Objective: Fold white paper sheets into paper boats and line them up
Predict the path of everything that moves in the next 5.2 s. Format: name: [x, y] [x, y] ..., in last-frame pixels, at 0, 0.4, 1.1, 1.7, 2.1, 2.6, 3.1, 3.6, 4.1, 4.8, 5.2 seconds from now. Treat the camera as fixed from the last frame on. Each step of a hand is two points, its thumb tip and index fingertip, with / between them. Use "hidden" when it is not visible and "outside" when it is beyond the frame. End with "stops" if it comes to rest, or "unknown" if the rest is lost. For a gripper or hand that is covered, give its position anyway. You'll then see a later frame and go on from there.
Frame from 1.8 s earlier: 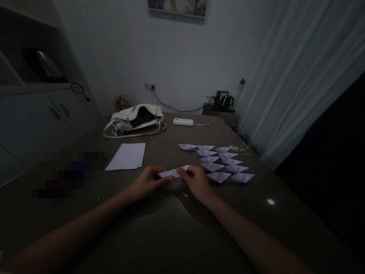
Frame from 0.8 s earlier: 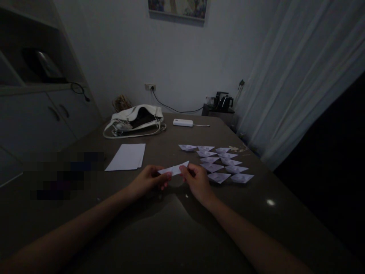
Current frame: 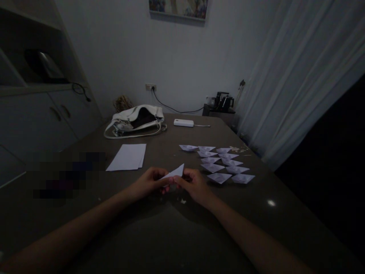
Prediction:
white paper boat: [174, 174] [173, 177] [174, 184] [173, 176] [174, 175] [174, 178] [175, 176] [175, 176] [175, 178] stops
left hand: [176, 180]/[173, 185] [177, 183]/[172, 187] [178, 183]/[173, 194] [175, 180]/[171, 188] [174, 182]/[171, 187] [173, 174]/[173, 186] [175, 177]/[176, 180] [176, 178]/[176, 177] [176, 178]/[174, 178] [175, 179]/[174, 180] [174, 182]/[173, 176]
right hand: [174, 177]/[173, 181] [175, 173]/[175, 186] [181, 168]/[186, 187] [175, 173]/[177, 184] [174, 176]/[175, 183] [172, 180]/[174, 181] [175, 175]/[174, 171] [174, 176]/[175, 172] [173, 177]/[175, 174] [173, 176]/[175, 177] [173, 178]/[176, 179]

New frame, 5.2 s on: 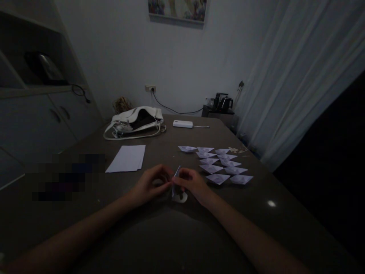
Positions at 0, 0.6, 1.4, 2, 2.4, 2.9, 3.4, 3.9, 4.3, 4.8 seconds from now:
white paper boat: [175, 180] [174, 176] [173, 177] [173, 173] [169, 171] [170, 175] [169, 177] [173, 182] stops
left hand: [173, 183]/[172, 177] [167, 182]/[171, 181] [169, 178]/[173, 173] [167, 177]/[174, 173] [163, 176]/[167, 173] [164, 178]/[170, 176] [165, 176]/[168, 180] [170, 185]/[175, 177] [174, 183]/[177, 172] [175, 181]/[177, 178]
right hand: [172, 179]/[175, 180] [171, 180]/[174, 180] [176, 176]/[174, 179] [179, 170]/[175, 175] [181, 170]/[173, 170] [179, 173]/[176, 165] [178, 174]/[174, 168] [171, 185]/[174, 170] stops

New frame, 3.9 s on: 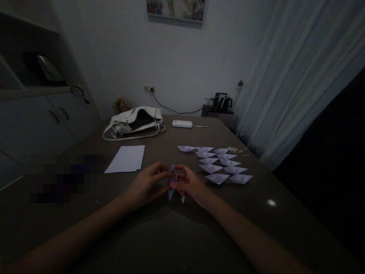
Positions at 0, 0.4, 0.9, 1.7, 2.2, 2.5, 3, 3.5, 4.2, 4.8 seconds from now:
white paper boat: [172, 182] [174, 182] [174, 183] [170, 185] [170, 184] [171, 178] [170, 174] [170, 173] [172, 162] [188, 150]
left hand: [169, 185]/[174, 177] [173, 183]/[176, 172] [175, 181]/[177, 178] [170, 183]/[171, 180] [169, 183]/[169, 181] [170, 175]/[171, 172] [167, 173]/[170, 172] [169, 172]/[167, 176] [169, 164]/[169, 163] [184, 154]/[186, 153]
right hand: [171, 185]/[173, 170] [172, 184]/[173, 170] [172, 185]/[173, 170] [169, 183]/[170, 172] [171, 182]/[171, 172] [176, 172]/[173, 170] [177, 175]/[177, 166] [175, 174]/[178, 170] [164, 202]/[166, 200] [163, 203]/[164, 199]

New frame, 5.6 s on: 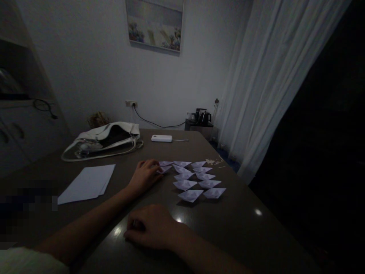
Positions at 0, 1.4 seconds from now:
right hand: [124, 239]/[128, 232] [182, 168]/[181, 168]

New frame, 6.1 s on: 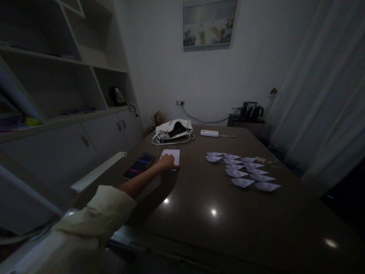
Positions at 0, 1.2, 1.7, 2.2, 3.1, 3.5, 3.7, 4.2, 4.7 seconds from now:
white paper sheet: [171, 158] hidden [172, 158] [198, 160] [196, 173] [196, 178] [196, 179] [198, 181] [200, 183]

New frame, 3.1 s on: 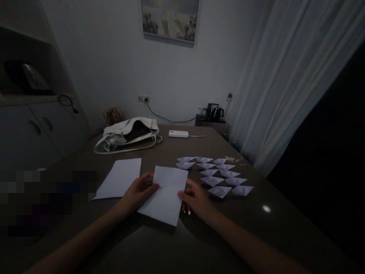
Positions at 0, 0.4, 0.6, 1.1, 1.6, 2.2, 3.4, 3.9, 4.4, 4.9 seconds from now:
white paper sheet: [165, 194] [164, 202] [165, 203] [168, 207] [171, 208] stops
left hand: [161, 185]/[158, 183] [158, 183]/[160, 186] [164, 196]/[164, 188] [164, 200]/[168, 193] [162, 202]/[169, 197] [162, 202]/[169, 197] [161, 202]/[169, 197] [162, 202]/[170, 198] [161, 202]/[170, 198] [163, 204]/[174, 195]
right hand: [178, 191]/[175, 183] [183, 196]/[171, 194] [185, 195]/[172, 195] [179, 199]/[173, 192] [180, 198]/[174, 192] [180, 200]/[174, 194] stops

